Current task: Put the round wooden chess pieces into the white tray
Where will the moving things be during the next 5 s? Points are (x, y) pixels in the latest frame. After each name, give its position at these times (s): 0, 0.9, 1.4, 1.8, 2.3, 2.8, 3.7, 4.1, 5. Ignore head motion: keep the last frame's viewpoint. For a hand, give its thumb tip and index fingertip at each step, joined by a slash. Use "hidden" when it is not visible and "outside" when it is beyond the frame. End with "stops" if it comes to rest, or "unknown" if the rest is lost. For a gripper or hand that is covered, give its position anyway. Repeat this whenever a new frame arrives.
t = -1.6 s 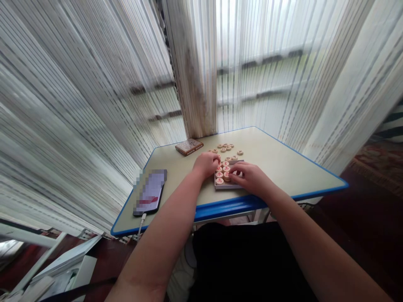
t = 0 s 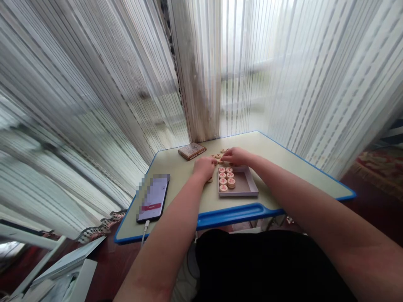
round wooden chess piece with red character: hidden hidden (228, 159) (232, 157) (234, 184) stops
left hand: (213, 162)/(218, 162) (216, 162)/(217, 160) (217, 162)/(217, 161) (217, 163)/(218, 162) (215, 161)/(217, 158) (216, 173)/(216, 167) (214, 179)/(209, 165) (220, 181)/(220, 176) (220, 181)/(221, 176)
right hand: (222, 158)/(223, 160) (225, 161)/(229, 161) (226, 159)/(228, 159) (232, 158)/(231, 157) (237, 188)/(234, 187) (235, 190)/(230, 190) (242, 188)/(238, 190) (244, 184)/(244, 188) (238, 187)/(238, 191)

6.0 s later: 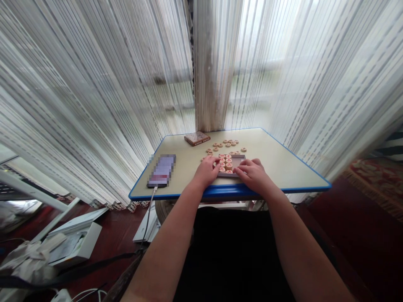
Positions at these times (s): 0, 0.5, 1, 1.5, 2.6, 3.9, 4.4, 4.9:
right hand: (234, 168)/(234, 174) (235, 168)/(234, 173) (234, 169)/(234, 173) (234, 169)/(234, 172) (228, 176)/(227, 172) (232, 163)/(230, 162) (233, 168)/(231, 169) (230, 169)/(230, 170)

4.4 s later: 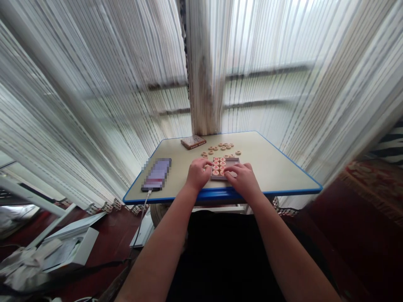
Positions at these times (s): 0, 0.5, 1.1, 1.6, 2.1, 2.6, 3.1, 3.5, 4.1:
left hand: (207, 166)/(212, 166) (208, 166)/(212, 167) (205, 167)/(212, 166) (206, 166)/(212, 167) (206, 166)/(211, 166) (201, 167)/(201, 154) (197, 167)/(196, 158) (195, 146)/(199, 142) (202, 145)/(206, 145)
right hand: (226, 171)/(224, 172) (223, 172)/(223, 174) (227, 171)/(225, 173) (227, 171)/(224, 172) (227, 171)/(225, 174) (237, 168)/(232, 161) (240, 170)/(231, 167) (242, 167)/(231, 163) (233, 141)/(230, 142)

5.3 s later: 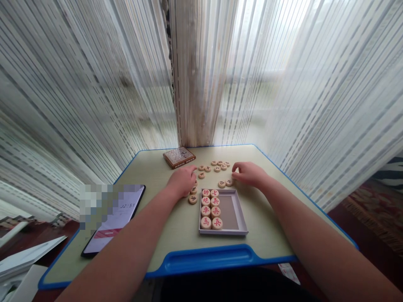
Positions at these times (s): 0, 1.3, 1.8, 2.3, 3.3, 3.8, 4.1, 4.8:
round wooden chess piece with black character: hidden (201, 175) (201, 172) (188, 170) (206, 169) (214, 172) (216, 177) (217, 187)
left hand: (194, 173)/(197, 169) (193, 175)/(193, 172) (203, 174)/(200, 171) (191, 172)/(188, 170) (207, 174)/(201, 169) (192, 176)/(193, 176) (198, 181)/(194, 180) (197, 175)/(193, 176)
right hand: (233, 173)/(233, 172) (225, 191)/(223, 191) (216, 190)/(215, 191) (228, 173)/(222, 175) (213, 172)/(210, 170) (215, 170)/(214, 170) (216, 175)/(212, 177) (218, 185)/(217, 185)

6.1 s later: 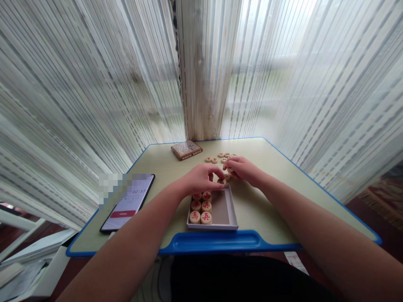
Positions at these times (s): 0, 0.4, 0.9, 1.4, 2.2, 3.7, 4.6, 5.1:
round wooden chess piece with black character: hidden (228, 161) (228, 162) (224, 164) (224, 185) stops
left hand: (224, 186)/(224, 181) (227, 192)/(228, 187) (226, 192)/(226, 188) (226, 193)/(228, 191) (218, 183)/(216, 185) (192, 181)/(199, 170) (203, 174)/(204, 169) (205, 173)/(205, 166)
right hand: (227, 164)/(225, 168) (230, 159)/(227, 164) (225, 160)/(225, 160) (222, 168)/(221, 162) (225, 191)/(222, 183) (231, 170)/(226, 169) (225, 170)/(225, 168) (227, 169)/(222, 167)

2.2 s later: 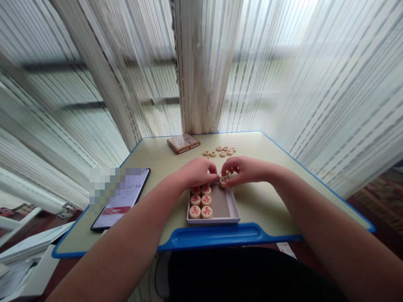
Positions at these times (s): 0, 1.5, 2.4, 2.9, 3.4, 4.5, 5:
left hand: (219, 178)/(216, 180) (192, 175)/(198, 165) (202, 169)/(203, 163) (205, 167)/(205, 161) (209, 172)/(207, 162) (205, 167)/(205, 162) (204, 166)/(205, 162)
right hand: (226, 185)/(222, 178) (231, 164)/(226, 163) (225, 164)/(224, 162) (227, 164)/(221, 161) (224, 166)/(222, 162) (239, 152)/(233, 146) (233, 155)/(226, 153)

